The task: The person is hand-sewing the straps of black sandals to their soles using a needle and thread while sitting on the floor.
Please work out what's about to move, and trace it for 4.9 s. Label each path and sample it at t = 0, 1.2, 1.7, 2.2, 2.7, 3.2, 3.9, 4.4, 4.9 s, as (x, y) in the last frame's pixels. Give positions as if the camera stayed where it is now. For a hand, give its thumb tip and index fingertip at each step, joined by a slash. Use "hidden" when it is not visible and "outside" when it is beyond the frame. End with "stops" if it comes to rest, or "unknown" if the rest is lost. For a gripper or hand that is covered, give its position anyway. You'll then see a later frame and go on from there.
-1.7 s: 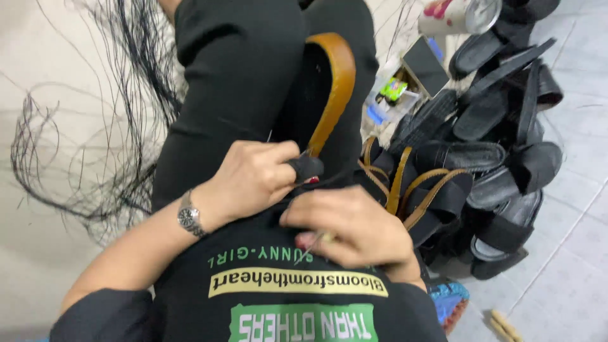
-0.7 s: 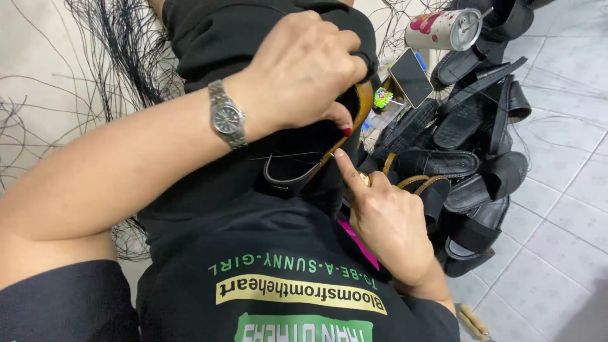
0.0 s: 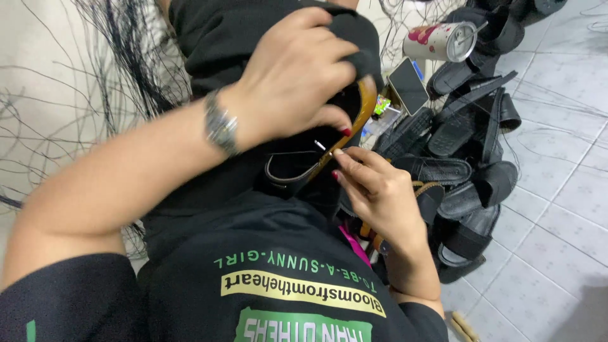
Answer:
wooden-handled sewing awl: (359, 176) (353, 171) (354, 172) (353, 172) (385, 210) (365, 187) (363, 195) (401, 214) (378, 202)
black sandal with tan sole: (323, 144) (337, 125) (338, 125) (338, 125) (340, 135) (340, 127) (346, 126) (350, 126) (360, 129)
black sewing thread: (290, 153) (321, 157) (312, 159) (316, 157) (344, 182) (327, 172) (324, 177) (337, 195) (305, 158)
left hand: (342, 120)/(326, 83) (321, 164)/(295, 169) (307, 160)/(280, 168) (298, 185)/(313, 176) (301, 182)/(315, 172) (318, 162)/(315, 148) (317, 165)/(285, 176) (322, 163)/(289, 178) (292, 159)/(288, 161)
right hand: (343, 175)/(341, 154) (339, 171)/(342, 157) (343, 170)/(343, 157) (346, 174)/(340, 160) (382, 226)/(369, 182) (337, 188)/(339, 185) (336, 190)/(337, 191) (362, 212)/(360, 213) (346, 195)/(342, 189)

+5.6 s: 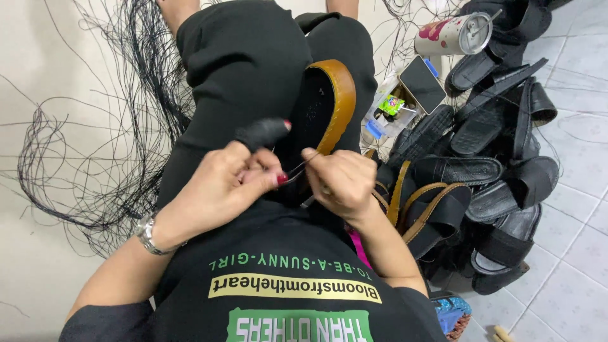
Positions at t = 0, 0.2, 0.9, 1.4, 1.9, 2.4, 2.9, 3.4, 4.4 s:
wooden-handled sewing awl: (321, 193) (509, 208) (352, 179) (344, 222) (354, 165) (358, 167) (357, 166) (344, 177) (384, 204)
black sandal with tan sole: (319, 116) (319, 116) (319, 116) (319, 116) (319, 116) (304, 131) (308, 132) (321, 121) (320, 128)
black sewing thread: (296, 168) (265, 144) (315, 162) (307, 187) (265, 150) (287, 145) (287, 145) (309, 155) (339, 178)
left hand: (272, 179)/(268, 177) (199, 126)/(194, 148) (310, 152)/(283, 174) (305, 151)/(295, 172) (16, 56)/(23, 48) (336, 106)/(316, 71) (339, 104)/(316, 71) (294, 159)/(275, 169) (300, 168)/(298, 165)
right hand: (322, 161)/(312, 150) (514, 172)/(550, 191) (323, 161)/(326, 164) (306, 209)/(309, 213) (346, 172)/(326, 145) (357, 183)/(338, 138) (355, 174)/(337, 145) (342, 188)/(340, 163) (374, 209)/(366, 172)

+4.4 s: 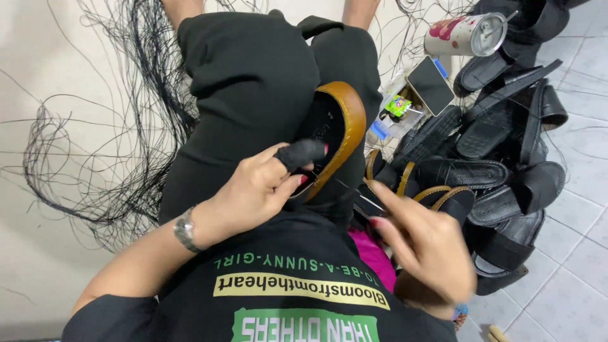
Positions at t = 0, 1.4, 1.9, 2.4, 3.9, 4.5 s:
wooden-handled sewing awl: (391, 217) hidden (354, 184) hidden (362, 177) (353, 175)
black sandal with tan sole: (329, 138) (323, 132) (323, 132) (323, 132) (318, 147) (325, 128)
black sewing thread: (344, 185) hidden (318, 163) (256, 191) (298, 153) (309, 156)

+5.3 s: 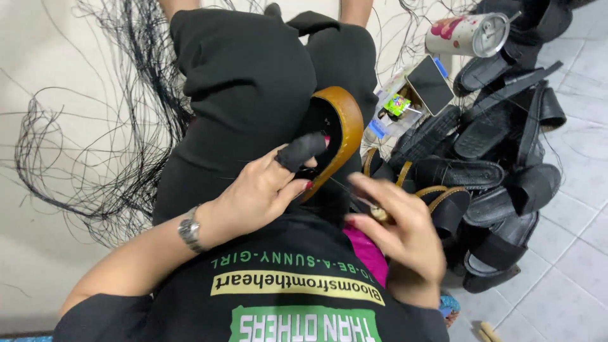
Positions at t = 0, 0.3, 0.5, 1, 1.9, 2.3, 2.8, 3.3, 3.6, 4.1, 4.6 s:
wooden-handled sewing awl: (378, 213) (370, 196) (394, 198) (533, 227) (357, 182) (360, 179) (364, 174) (363, 181) (358, 175) (369, 198) (355, 175)
black sandal with tan sole: (330, 139) (329, 139) (334, 139) (323, 138) (323, 138) (323, 138) (323, 138) (314, 150) (313, 148) (322, 137) (322, 137)
black sewing thread: (340, 185) (333, 179) (343, 180) (264, 133) (319, 157) (301, 227) (277, 149) (297, 154) (297, 154) (281, 156) (312, 164)
left hand: (306, 183)/(309, 170) (319, 175)/(304, 177) (321, 176)/(314, 161) (170, 102)/(157, 95) (309, 142)/(277, 167) (271, 166)/(245, 164) (226, 87)/(179, 67) (339, 132)/(326, 95) (336, 128)/(323, 92) (195, 143)/(190, 126) (303, 169)/(277, 179)
right hand: (362, 213)/(353, 185) (342, 202)/(347, 203) (356, 209)/(379, 215) (527, 205)/(522, 214) (328, 164)/(328, 170) (348, 270)/(320, 262) (359, 185)/(338, 154) (358, 193)/(341, 155) (346, 182)/(335, 155) (359, 299)/(365, 296) (343, 173)/(343, 161)

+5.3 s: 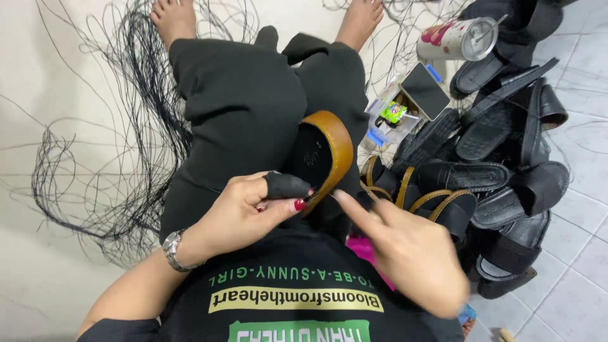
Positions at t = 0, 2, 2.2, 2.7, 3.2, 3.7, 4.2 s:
wooden-handled sewing awl: (372, 215) hidden (404, 200) (358, 192) (365, 190) (373, 187) (368, 190)
black sewing thread: (321, 195) (278, 155) (319, 174) (322, 175) (261, 166) (298, 170) (298, 170)
left hand: (295, 207)/(305, 193) (79, 98)/(77, 96) (283, 182)/(287, 155) (313, 153)/(323, 168) (107, 119)/(126, 121) (302, 149)/(275, 115) (340, 142)/(313, 107)

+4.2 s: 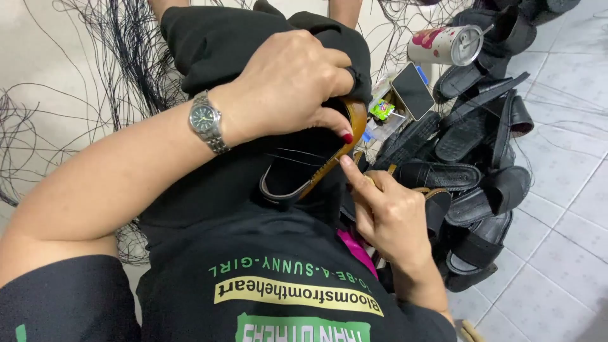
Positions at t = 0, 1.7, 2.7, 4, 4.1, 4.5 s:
wooden-handled sewing awl: (366, 181) (384, 198) (543, 218) (375, 182) (373, 178) (373, 188)
black sandal with tan sole: (317, 152) (328, 142) (318, 144) (318, 144) (318, 144) (316, 152)
black sewing thread: (299, 155) (335, 182) (267, 134) (271, 146) (271, 147) (300, 157)
left hand: (345, 130)/(321, 92) (314, 174)/(315, 159) unknown
right hand: (361, 192)/(345, 159) (347, 202)/(347, 199) (584, 224)/(581, 228) (358, 189)/(352, 160) (359, 185)/(349, 157) (375, 197)/(353, 153)

